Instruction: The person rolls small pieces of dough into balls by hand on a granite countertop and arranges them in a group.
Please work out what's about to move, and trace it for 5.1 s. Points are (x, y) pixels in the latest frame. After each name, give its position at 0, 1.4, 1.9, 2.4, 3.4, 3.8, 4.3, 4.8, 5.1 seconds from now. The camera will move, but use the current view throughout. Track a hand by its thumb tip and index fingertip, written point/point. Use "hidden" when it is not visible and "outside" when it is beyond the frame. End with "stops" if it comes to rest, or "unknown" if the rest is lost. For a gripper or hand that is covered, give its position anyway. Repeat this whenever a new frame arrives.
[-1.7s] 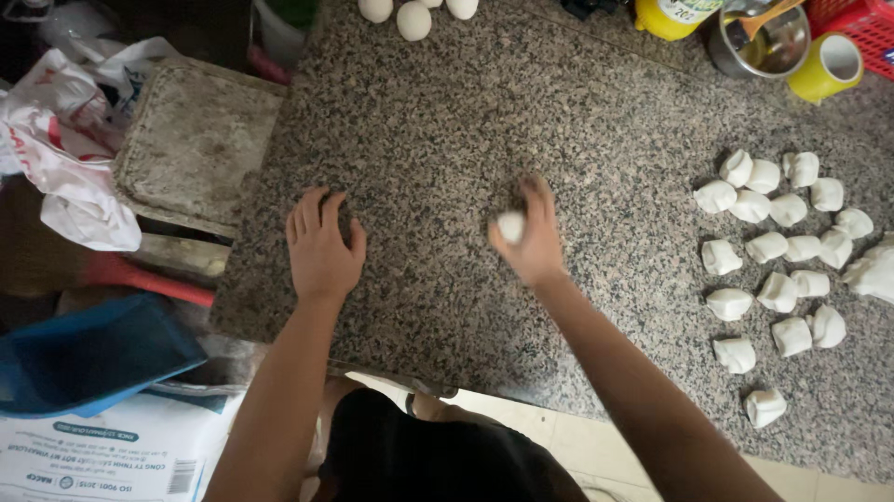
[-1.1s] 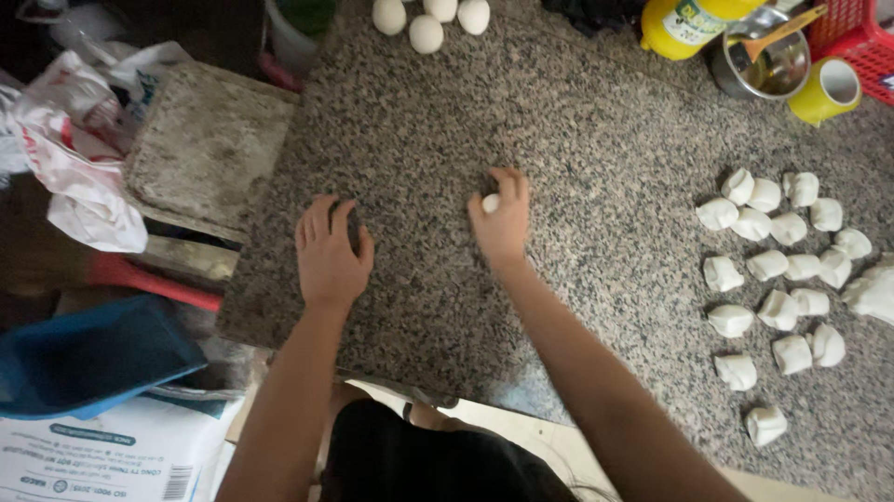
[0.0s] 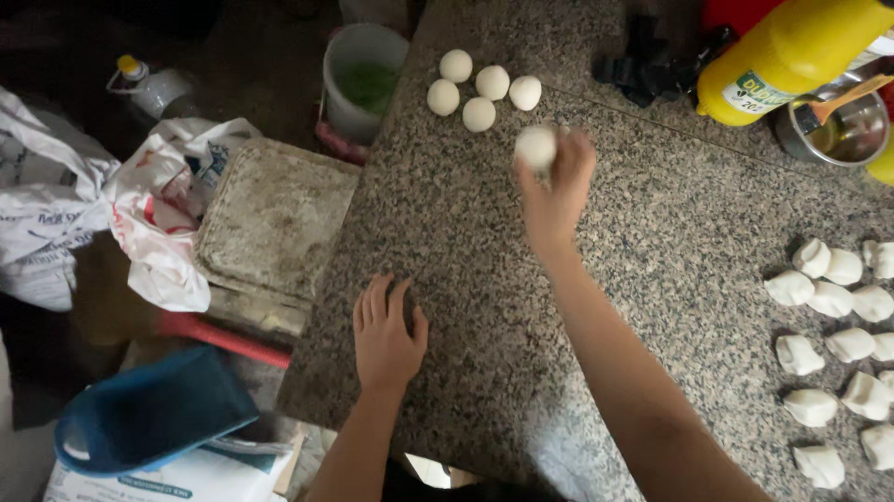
white dough piece: (810, 407) (804, 447) (723, 395) (656, 353) (630, 322) (640, 335) (616, 348) (597, 333) (549, 336)
right hand: (520, 163)/(572, 132) (801, 425)/(861, 413) (655, 353)/(673, 330) (641, 335)/(671, 311) (623, 302)/(621, 285) (628, 326)/(651, 300) (602, 338)/(632, 312) (583, 336)/(623, 306) (529, 347)/(561, 314)

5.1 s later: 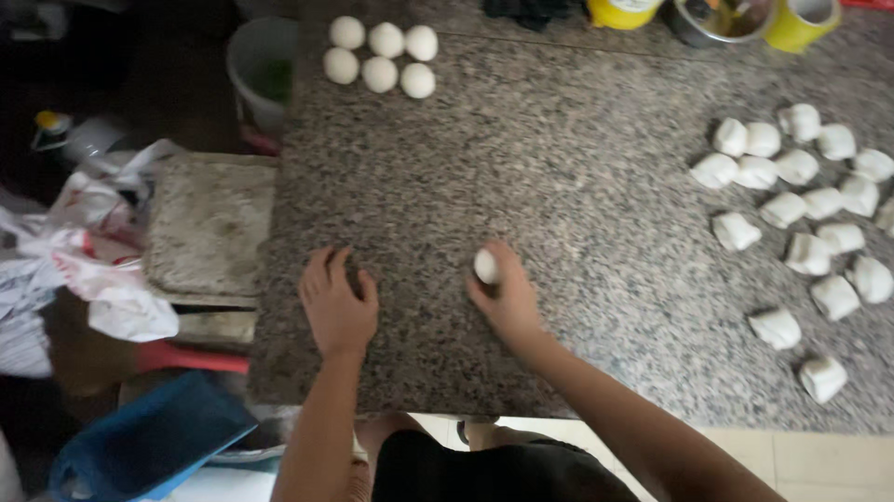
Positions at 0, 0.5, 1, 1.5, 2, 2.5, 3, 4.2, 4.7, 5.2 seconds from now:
white dough piece: (487, 265) (386, 152) (334, 102) stops
white dough piece: (735, 231) (735, 231) (735, 231) (735, 231) (689, 237) (643, 242) (595, 248) (572, 269) (554, 265) (543, 256)
right hand: (471, 281)/(492, 241) (379, 170)/(404, 134) (349, 142)/(361, 109) (673, 209)/(708, 190) (681, 263)/(707, 237) (574, 269)/(584, 243) (572, 232)/(605, 207) (556, 268)/(563, 240) (539, 262)/(546, 239) (524, 250)/(537, 224)

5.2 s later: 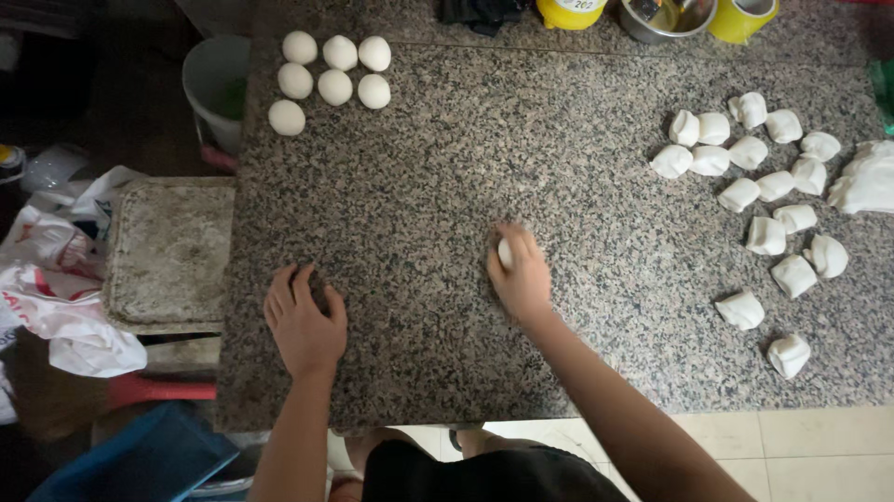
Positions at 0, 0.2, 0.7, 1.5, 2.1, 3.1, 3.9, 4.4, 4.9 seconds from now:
white dough piece: (507, 252) (534, 249) (522, 251) (480, 216) (362, 128) (331, 120) stops
white dough piece: (672, 162) (672, 162) (672, 162) (672, 162) (672, 162) (672, 152) hidden hidden (573, 224)
right hand: (488, 248)/(499, 222) (523, 255)/(533, 228) (507, 257)/(513, 231) (454, 213)/(475, 178) (355, 145)/(377, 111) (672, 159)/(678, 139) (544, 230)/(552, 205) (561, 219)/(592, 189) (557, 213)/(571, 187)

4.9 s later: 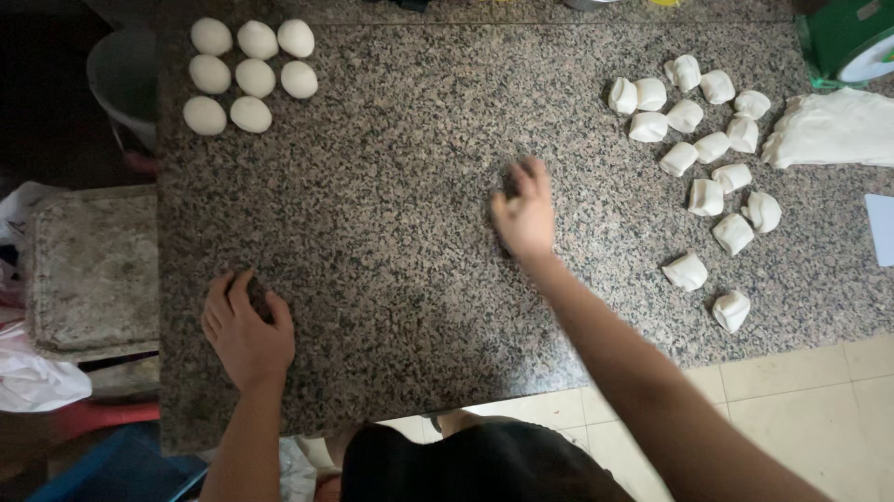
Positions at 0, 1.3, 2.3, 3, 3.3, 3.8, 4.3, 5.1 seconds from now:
white dough piece: (514, 206) (452, 259) (301, 92) (297, 123) stops
white dough piece: (684, 272) (684, 272) (684, 272) (684, 272) (672, 261) (551, 265) (545, 258) (535, 247)
right hand: (499, 196)/(510, 168) (442, 265)/(441, 230) (294, 116)/(318, 83) (556, 268)/(565, 253) (672, 263)/(683, 239) (537, 295)/(556, 259) (510, 317)/(497, 300) (520, 244)/(529, 221)

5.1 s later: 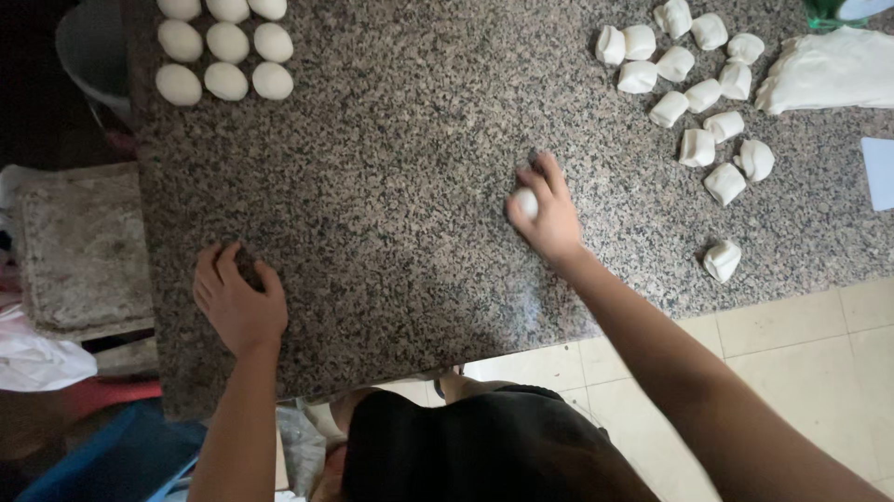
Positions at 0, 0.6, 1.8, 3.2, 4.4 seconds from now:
white dough piece: (524, 204) (500, 187) (436, 239) (336, 210) (175, 132)
white dough piece: (721, 261) (721, 261) (721, 261) (721, 261) (732, 244)
right hand: (507, 201)/(517, 177) (482, 181)/(487, 157) (427, 245)/(419, 221) (337, 233)/(350, 192) (689, 243)/(726, 224)

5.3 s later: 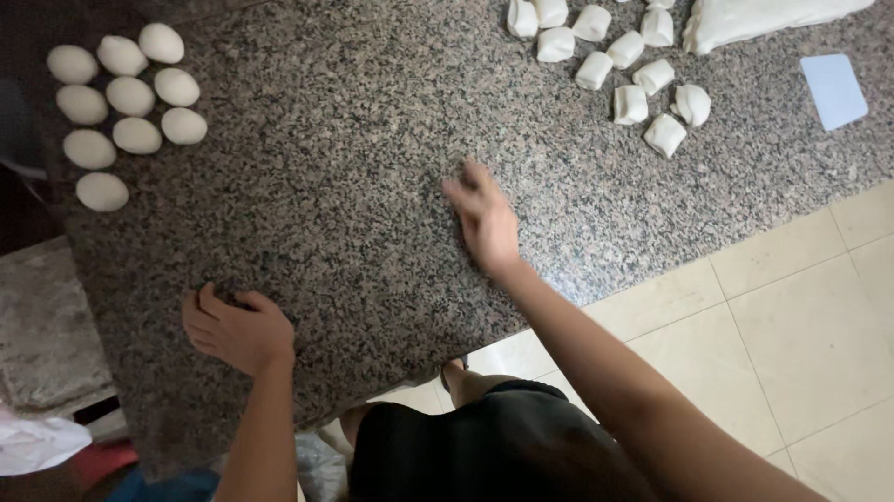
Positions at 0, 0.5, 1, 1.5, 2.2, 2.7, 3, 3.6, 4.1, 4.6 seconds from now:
white dough piece: (541, 189) (464, 179) (453, 193) (438, 201) (447, 250) (432, 234) (390, 210) (368, 233) (175, 168) (157, 173)
right hand: (460, 204)/(446, 182) (447, 175)/(457, 145) (446, 180)/(438, 172) (424, 190)/(419, 168) (438, 246)/(434, 229) (421, 247)/(418, 221) (371, 203)/(363, 177) (360, 254)/(360, 211) (191, 192)/(199, 151) (320, 210)/(311, 190)

